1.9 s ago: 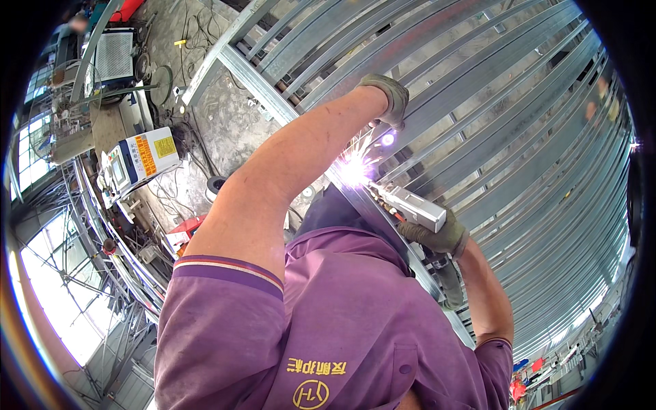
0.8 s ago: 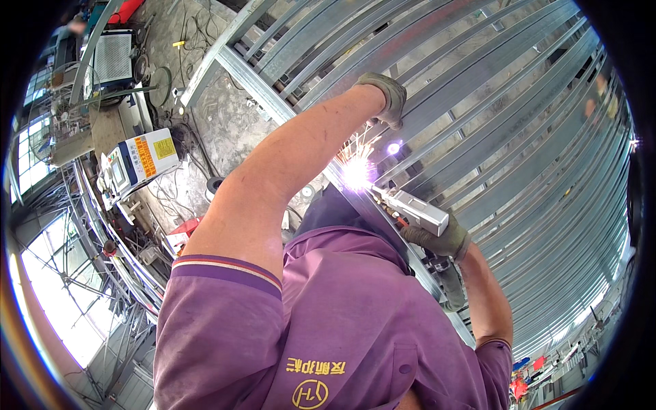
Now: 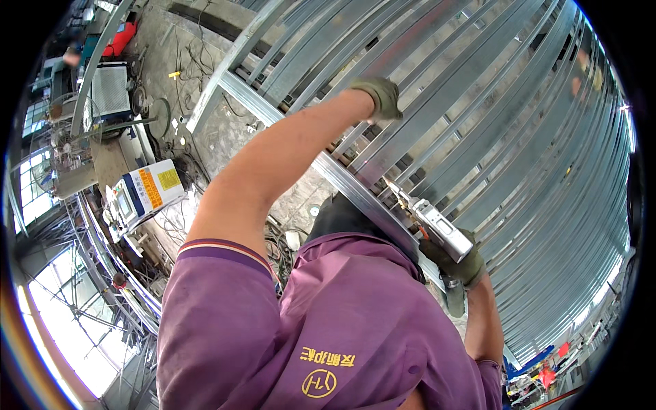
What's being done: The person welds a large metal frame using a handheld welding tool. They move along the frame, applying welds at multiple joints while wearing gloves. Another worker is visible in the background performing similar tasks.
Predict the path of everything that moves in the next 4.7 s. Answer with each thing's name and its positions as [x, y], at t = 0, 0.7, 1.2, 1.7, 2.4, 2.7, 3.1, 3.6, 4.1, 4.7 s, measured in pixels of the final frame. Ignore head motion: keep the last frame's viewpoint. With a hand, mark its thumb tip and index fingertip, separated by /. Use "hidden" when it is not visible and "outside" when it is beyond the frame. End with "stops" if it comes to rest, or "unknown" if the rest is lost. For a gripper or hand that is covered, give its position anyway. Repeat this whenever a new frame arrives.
silver handheld laser welding gun: [439, 228] [429, 208] [403, 179] [396, 180] [395, 184] [396, 185] [397, 186] [402, 191] [396, 210] [413, 228]
left hand: [399, 118]/[374, 116] [382, 116]/[374, 109] [382, 117]/[374, 114] [384, 117]/[376, 114] [389, 120]/[377, 113] [389, 121]/[376, 115] [390, 122]/[376, 115] [386, 124]/[376, 117] [376, 122]/[363, 120] [367, 118]/[370, 111]
right hand: [423, 250]/[427, 233] [415, 235]/[419, 217] [393, 207]/[392, 187] [389, 208]/[389, 188] [388, 209]/[390, 192] [389, 209]/[391, 194] [391, 209]/[393, 195] [387, 214]/[388, 197] [390, 234]/[395, 215] [404, 252]/[409, 236]

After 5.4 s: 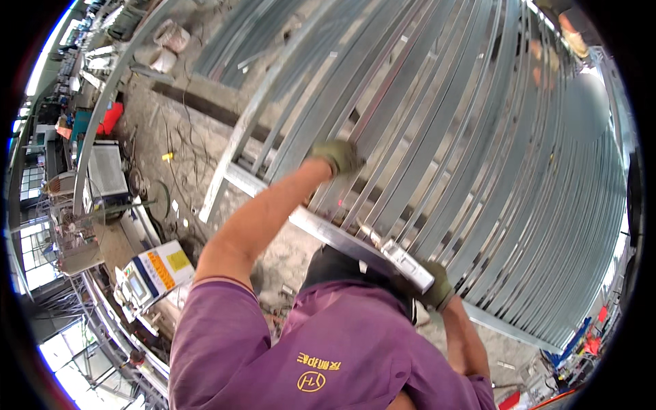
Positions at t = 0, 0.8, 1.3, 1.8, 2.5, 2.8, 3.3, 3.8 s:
silver handheld laser welding gun: [404, 262] [408, 245] [376, 215] [371, 216] [368, 217] [369, 219] [372, 220] [374, 221]
left hand: [362, 161]/[349, 159] [363, 161]/[343, 151] [365, 160]/[350, 147] [365, 162]/[352, 148] [364, 162]/[351, 145] [365, 162]/[350, 149] stops
right hand: [395, 280]/[403, 270] [397, 265]/[401, 249] [368, 240]/[368, 218] [364, 242]/[364, 223] [362, 242]/[360, 222] [364, 244]/[365, 225] [367, 244]/[367, 226] [369, 245]/[370, 227]

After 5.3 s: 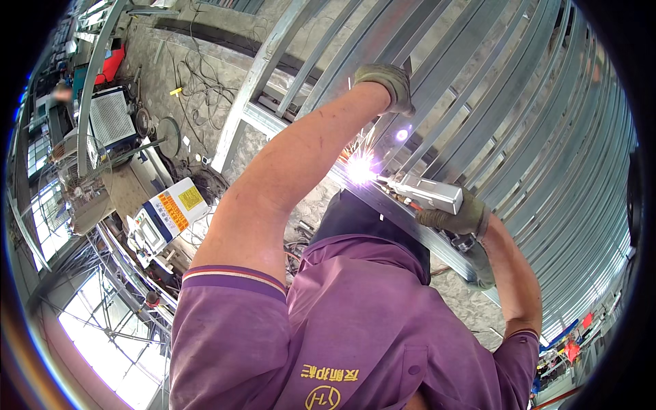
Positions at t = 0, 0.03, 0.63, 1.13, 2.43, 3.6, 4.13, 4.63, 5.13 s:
silver handheld laser welding gun: [426, 192] [426, 192] [429, 194] [431, 197] [435, 200] [442, 208] [405, 168] [401, 171] [401, 172]
left hand: [410, 113]/[393, 96] [410, 113]/[393, 96] [408, 112]/[390, 99] [408, 112]/[390, 97] [402, 113]/[388, 97] [385, 95]/[372, 87] [382, 95]/[369, 94] [383, 94]/[370, 94] [385, 91]/[375, 88]
right hand: [420, 222]/[419, 195] [420, 222]/[419, 195] [423, 225]/[421, 197] [425, 226]/[423, 198] [428, 229]/[428, 204] [427, 235]/[432, 214] [396, 200]/[396, 174] stops

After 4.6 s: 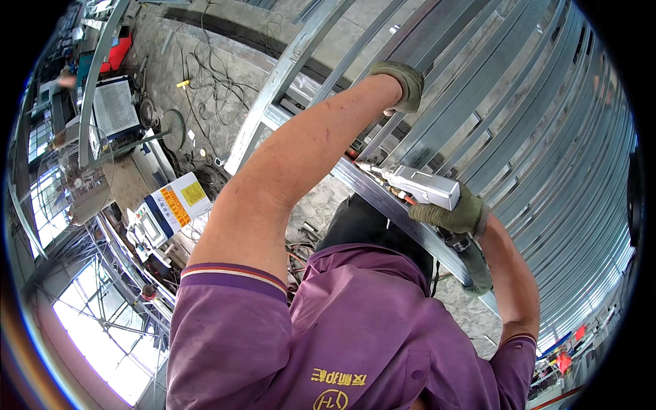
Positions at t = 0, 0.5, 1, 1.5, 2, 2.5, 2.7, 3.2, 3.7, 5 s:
silver handheld laser welding gun: [421, 186] [420, 187] [422, 189] [423, 190] [425, 192] [438, 201] [450, 203] [444, 203] [425, 157] [386, 149]
left hand: [406, 105]/[392, 104] [409, 103]/[397, 98] [407, 104]/[395, 99] [407, 106]/[395, 103] [405, 104]/[393, 102] [401, 104]/[387, 102] [406, 103]/[388, 100] [372, 93]/[358, 73] [371, 96]/[360, 74] [378, 95]/[364, 72]
right hand: [413, 216]/[413, 189] [412, 218]/[412, 191] [413, 220]/[414, 194] [414, 221]/[415, 194] [416, 222]/[420, 199] [422, 227]/[426, 206] [435, 230]/[439, 205] [432, 232]/[434, 206] [409, 193]/[407, 161] [377, 181]/[375, 150]

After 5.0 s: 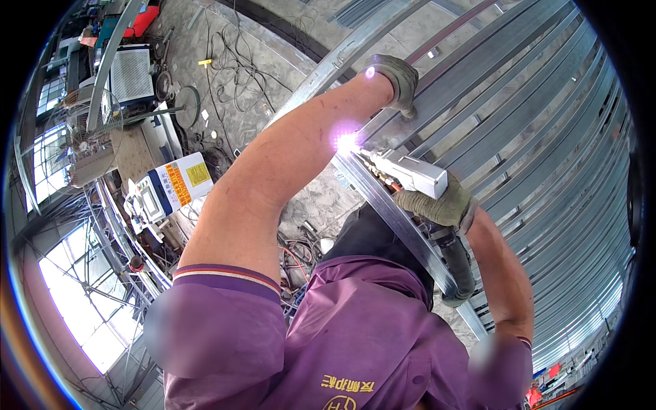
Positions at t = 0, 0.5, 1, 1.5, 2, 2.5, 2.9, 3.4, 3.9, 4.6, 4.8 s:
silver handheld laser welding gun: [410, 173] [412, 174] [412, 176] [414, 178] [416, 179] [417, 180] [419, 182] [420, 183] [421, 186] [424, 189] [425, 191]
left hand: [411, 118]/[400, 92] [412, 118]/[398, 91] [410, 117]/[396, 90] [410, 115]/[395, 89] [408, 115]/[394, 88] [407, 113]/[394, 87] [408, 112]/[392, 87] [407, 113]/[391, 88] stops
right hand: [397, 203]/[399, 171] [399, 205]/[399, 176] [400, 206]/[399, 179] [402, 209]/[401, 177] [403, 209]/[404, 179] [405, 211]/[406, 179] [406, 214]/[407, 185] [407, 216]/[407, 186] [408, 216]/[408, 190] [411, 219]/[412, 194] [412, 221]/[411, 194]

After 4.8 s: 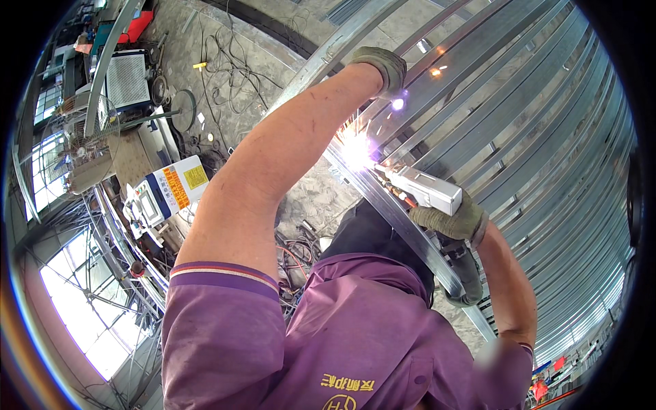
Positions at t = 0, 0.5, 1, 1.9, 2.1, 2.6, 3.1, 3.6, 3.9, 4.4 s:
silver handheld laser welding gun: [425, 189] [427, 190] [448, 227] [462, 261] [468, 275] [483, 298] [490, 297] [493, 288] stops
left hand: [402, 107]/[384, 83] [401, 106]/[382, 83] [402, 109]/[383, 90] [386, 99]/[373, 93] [374, 107]/[361, 93] [375, 187]/[374, 164] [351, 222]/[338, 205] [357, 233]/[341, 219] [354, 238]/[337, 224] [353, 237]/[336, 222]
right hand: [413, 219]/[411, 192] [414, 222]/[412, 193] [430, 251]/[436, 234] [443, 270]/[454, 259] [450, 283]/[457, 270] [468, 301]/[472, 293] [479, 297]/[485, 290] [482, 284]/[488, 277] stops

